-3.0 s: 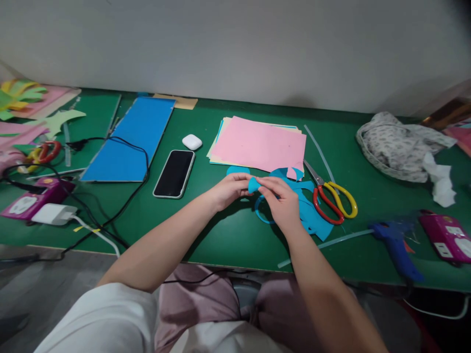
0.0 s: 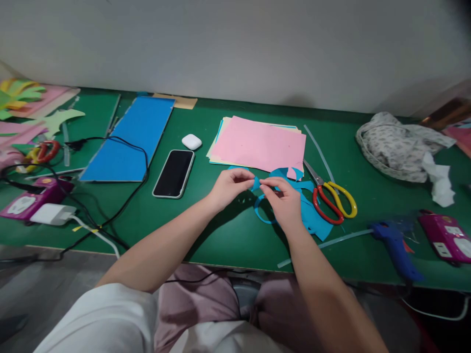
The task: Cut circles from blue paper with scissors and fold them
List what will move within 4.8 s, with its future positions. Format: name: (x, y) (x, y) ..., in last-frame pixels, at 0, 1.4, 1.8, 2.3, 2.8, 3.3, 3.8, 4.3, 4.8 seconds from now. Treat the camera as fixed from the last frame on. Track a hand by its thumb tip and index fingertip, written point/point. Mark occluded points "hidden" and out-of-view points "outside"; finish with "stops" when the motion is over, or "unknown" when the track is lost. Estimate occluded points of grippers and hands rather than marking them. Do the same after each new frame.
small folded blue paper piece: (255, 183) (257, 184) hidden hidden hidden (218, 168) stops
blue paper circle: (238, 170) (238, 170) (238, 170) (238, 170) (242, 176) (242, 174) (243, 177) stops
left hand: (258, 182)/(254, 181) (255, 184)/(259, 174) (244, 176)/(248, 173) (223, 164)/(225, 160) (244, 176)/(247, 169) (250, 190)/(252, 176) (247, 187)/(248, 171) (248, 189)/(250, 171) (247, 187)/(253, 170)
right hand: (262, 185)/(259, 184) (262, 184)/(260, 182) (262, 184)/(257, 184) (256, 190)/(251, 191) stops

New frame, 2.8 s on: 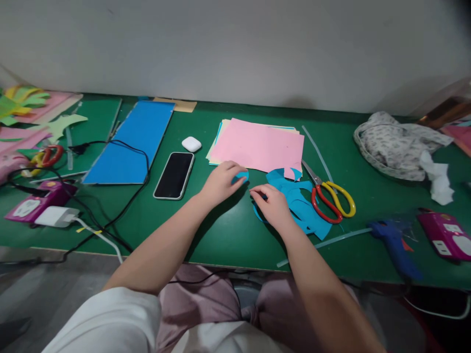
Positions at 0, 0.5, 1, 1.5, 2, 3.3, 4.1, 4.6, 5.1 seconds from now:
blue paper circle: (240, 176) (240, 175) (241, 178) (243, 181) (244, 179) (240, 181) (245, 183) (250, 179) (254, 184)
left hand: (243, 177)/(246, 170) (249, 191)/(251, 177) (246, 188)/(247, 172) (247, 190)/(249, 172) (246, 188)/(252, 171) (241, 171)/(256, 166) (243, 174)/(254, 173) (250, 175)/(257, 182) (254, 175)/(258, 181)
right hand: (252, 192)/(248, 194) (252, 192)/(248, 195) (251, 193)/(247, 195) (251, 193)/(247, 195) (251, 193)/(247, 195) (255, 191)/(250, 182) (258, 193)/(247, 188) (257, 186)/(256, 189) (258, 185)/(259, 188)

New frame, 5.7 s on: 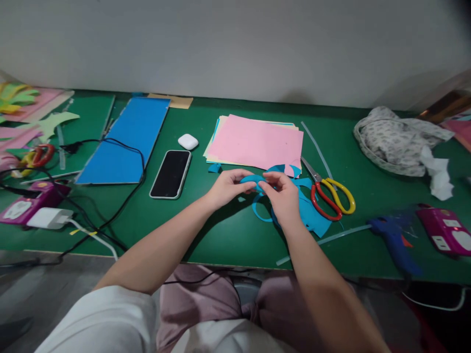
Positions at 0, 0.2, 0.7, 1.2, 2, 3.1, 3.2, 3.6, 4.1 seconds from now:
blue paper circle: (252, 180) (253, 181) (253, 181) (257, 179) (281, 169) (286, 135) (287, 135) (293, 140) (294, 140)
scissors with red and yellow handles: (325, 190) (325, 190) (325, 190) (325, 190) (325, 190) (318, 186) (323, 184) (355, 164) (341, 175)
left hand: (258, 185)/(256, 180) (258, 185)/(256, 181) (259, 185)/(257, 176) (251, 177)/(255, 171) (283, 165)/(271, 142) (297, 126)/(286, 85) (297, 125)/(285, 85) (306, 133)/(294, 92) (303, 136)/(290, 72)
right hand: (260, 182)/(263, 175) (260, 182)/(263, 175) (260, 182)/(263, 175) (260, 180)/(264, 173) (290, 173)/(300, 157) (325, 195)/(327, 178) (329, 192)/(334, 174) (338, 177)/(374, 134) (344, 248)/(327, 147)

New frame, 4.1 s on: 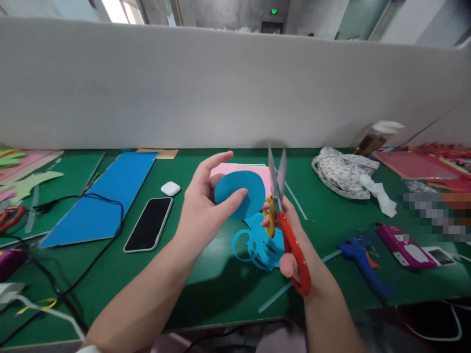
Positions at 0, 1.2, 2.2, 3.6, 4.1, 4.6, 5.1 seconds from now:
scissors with red and yellow handles: (280, 215) (270, 218) stops
right hand: (283, 278)/(271, 193) (286, 280)/(257, 201) (288, 278)/(255, 203) (286, 270)/(256, 202) (280, 270)/(256, 199) (278, 268)/(255, 202) (279, 266)/(254, 204)

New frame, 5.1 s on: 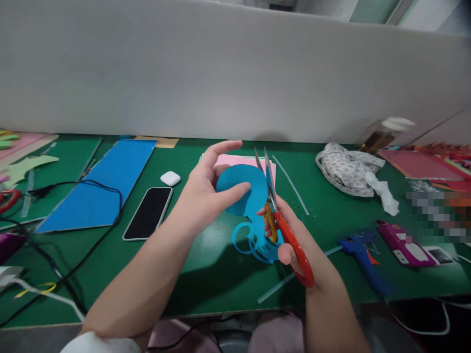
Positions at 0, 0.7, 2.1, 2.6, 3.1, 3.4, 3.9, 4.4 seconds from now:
blue paper circle: (241, 190) (241, 189) (238, 187) (238, 186) (238, 185) (236, 184) (235, 183) (233, 182)
left hand: (250, 185)/(242, 145) (249, 184)/(241, 144) (247, 183)/(239, 143) (246, 183)/(238, 143) (246, 182)/(237, 141) (245, 183)/(236, 141) (243, 180)/(235, 139) (241, 179)/(232, 137)
right hand: (289, 262)/(260, 197) (279, 260)/(263, 193) (270, 260)/(260, 197) (279, 257)/(260, 199) (286, 258)/(260, 198) stops

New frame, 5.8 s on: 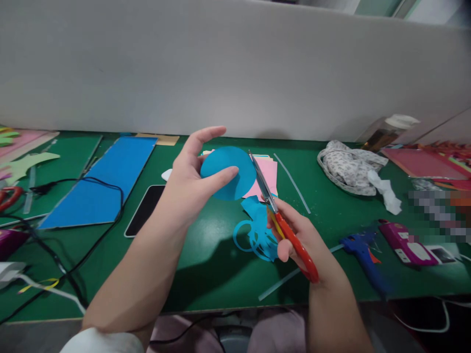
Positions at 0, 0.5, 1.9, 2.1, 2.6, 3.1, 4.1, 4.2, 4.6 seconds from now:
blue paper circle: (228, 174) (227, 172) (235, 182) (235, 182) (235, 181) (237, 185) (243, 185) stops
scissors with red and yellow handles: (276, 214) (277, 213) (276, 214) (276, 214) (276, 213) (277, 212) (279, 209) (279, 208) (293, 207)
left hand: (239, 168)/(226, 130) (240, 165)/(225, 130) (245, 178)/(237, 138) (245, 178)/(237, 137) (244, 176)/(237, 137) (247, 182)/(240, 140) (251, 183)/(243, 146) (255, 185)/(245, 146) (254, 185)/(250, 159)
right hand: (274, 250)/(261, 199) (275, 250)/(261, 200) (287, 257)/(260, 196) (284, 255)/(260, 197) (283, 253)/(260, 197) (271, 257)/(259, 199) (291, 249)/(263, 196) (280, 236)/(266, 196) (289, 207)/(291, 196)

